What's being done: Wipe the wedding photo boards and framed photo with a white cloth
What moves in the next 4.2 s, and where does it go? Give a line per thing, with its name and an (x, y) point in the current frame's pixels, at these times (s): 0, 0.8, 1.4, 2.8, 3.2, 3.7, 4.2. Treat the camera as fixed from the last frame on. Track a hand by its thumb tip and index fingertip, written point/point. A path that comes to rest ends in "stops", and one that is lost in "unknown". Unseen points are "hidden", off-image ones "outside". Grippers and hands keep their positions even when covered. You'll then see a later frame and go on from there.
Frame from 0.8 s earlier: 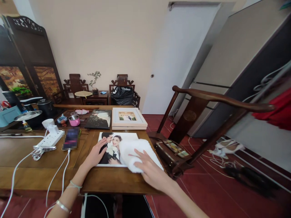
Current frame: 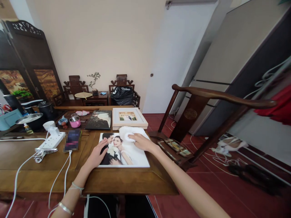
white cloth: (132, 135) (132, 136) (138, 161) (126, 135) (127, 156) (120, 136) (126, 157)
right hand: (138, 142)/(128, 139) (138, 146)/(128, 142) (150, 182)/(135, 180) (125, 144)/(119, 143) (132, 173)/(118, 168) (121, 145)/(114, 144) (133, 172)/(119, 169)

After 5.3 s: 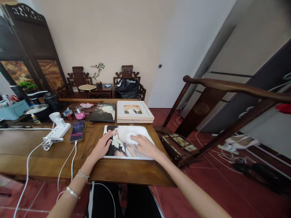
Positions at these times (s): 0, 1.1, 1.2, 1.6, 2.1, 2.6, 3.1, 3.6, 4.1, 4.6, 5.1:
white cloth: (134, 136) (145, 142) (147, 147) (139, 129) (146, 150) (138, 130) (143, 147) (138, 134) (141, 147) (131, 131) (133, 149)
right hand: (139, 146)/(129, 143) (154, 157)/(142, 152) (157, 163)/(142, 158) (145, 138)/(136, 135) (160, 168)/(145, 163) (146, 138)/(136, 135) (154, 162)/(141, 159) (146, 145)/(134, 140) (150, 164)/(136, 158) (133, 141)/(126, 140) (139, 165)/(126, 160)

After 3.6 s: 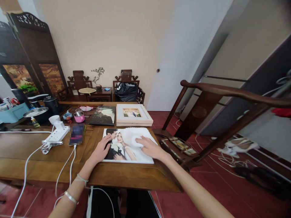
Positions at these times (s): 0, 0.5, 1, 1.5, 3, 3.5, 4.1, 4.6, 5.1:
white cloth: (137, 137) (140, 150) (130, 135) (132, 152) (131, 136) (129, 156) (116, 129) (140, 136) (141, 144)
right hand: (145, 148)/(134, 143) (149, 168)/(136, 162) (132, 144)/(125, 144) (139, 169)/(126, 164) (128, 147)/(121, 143) (141, 174)/(127, 171) (119, 136)/(112, 135) (148, 147)/(137, 142) (152, 157)/(140, 152)

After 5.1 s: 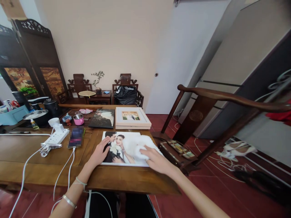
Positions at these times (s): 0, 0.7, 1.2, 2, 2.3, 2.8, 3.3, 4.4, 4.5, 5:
white cloth: (140, 147) (141, 151) (138, 143) (139, 161) (132, 136) (134, 161) (124, 133) (124, 136) (124, 139) (133, 147)
right hand: (150, 160)/(138, 155) (152, 166)/(139, 159) (146, 155)/(135, 149) (152, 181)/(138, 177) (139, 146)/(130, 143) (143, 179)/(129, 175) (126, 143)/(118, 141) (123, 147)/(114, 142) (123, 153)/(114, 148) (134, 161)/(124, 155)

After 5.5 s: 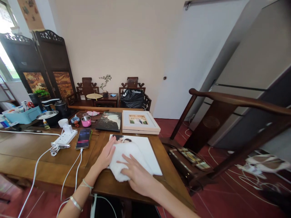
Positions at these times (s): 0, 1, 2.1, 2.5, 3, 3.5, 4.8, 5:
white cloth: (127, 160) (133, 138) (144, 139) (150, 160) (141, 140) (146, 168) (134, 143) (131, 138)
left hand: (115, 147)/(117, 138) (117, 150)/(120, 143) stops
right hand: (134, 179)/(120, 176) (137, 143)/(129, 140) (152, 150)/(145, 148) (162, 179)/(149, 174) (147, 150)/(139, 149) (158, 190)/(143, 184) (135, 154)/(125, 150) (132, 149)/(124, 146)

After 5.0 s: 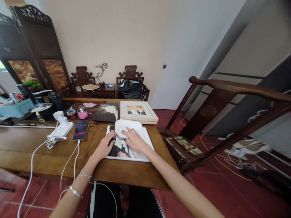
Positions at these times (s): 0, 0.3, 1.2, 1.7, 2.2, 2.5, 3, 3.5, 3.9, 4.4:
white cloth: (128, 129) (135, 152) (129, 154) (124, 128) (137, 130) (147, 147) (139, 131) (123, 149) (132, 138) (163, 150)
white wedding photo board with stand: (129, 144) (129, 144) (129, 144) (129, 144) (129, 144) (129, 144) (129, 144) (127, 143) (123, 136) (139, 132)
left hand: (114, 141)/(117, 133) (114, 141)/(117, 133) (113, 137)/(115, 131) (115, 140)/(118, 134) (114, 140)/(119, 135) (115, 140)/(119, 134) (112, 138)/(115, 132) (97, 126)/(101, 122) (96, 121)/(100, 112) (112, 136)/(116, 136)
right hand: (130, 139)/(122, 137) (140, 170)/(126, 165) (140, 172)/(126, 170) (127, 137)/(120, 136) (143, 137)/(136, 135) (157, 162)/(145, 158) (139, 140)/(132, 136) (129, 170)/(122, 169) (131, 152)/(129, 157) (158, 134)/(164, 130)

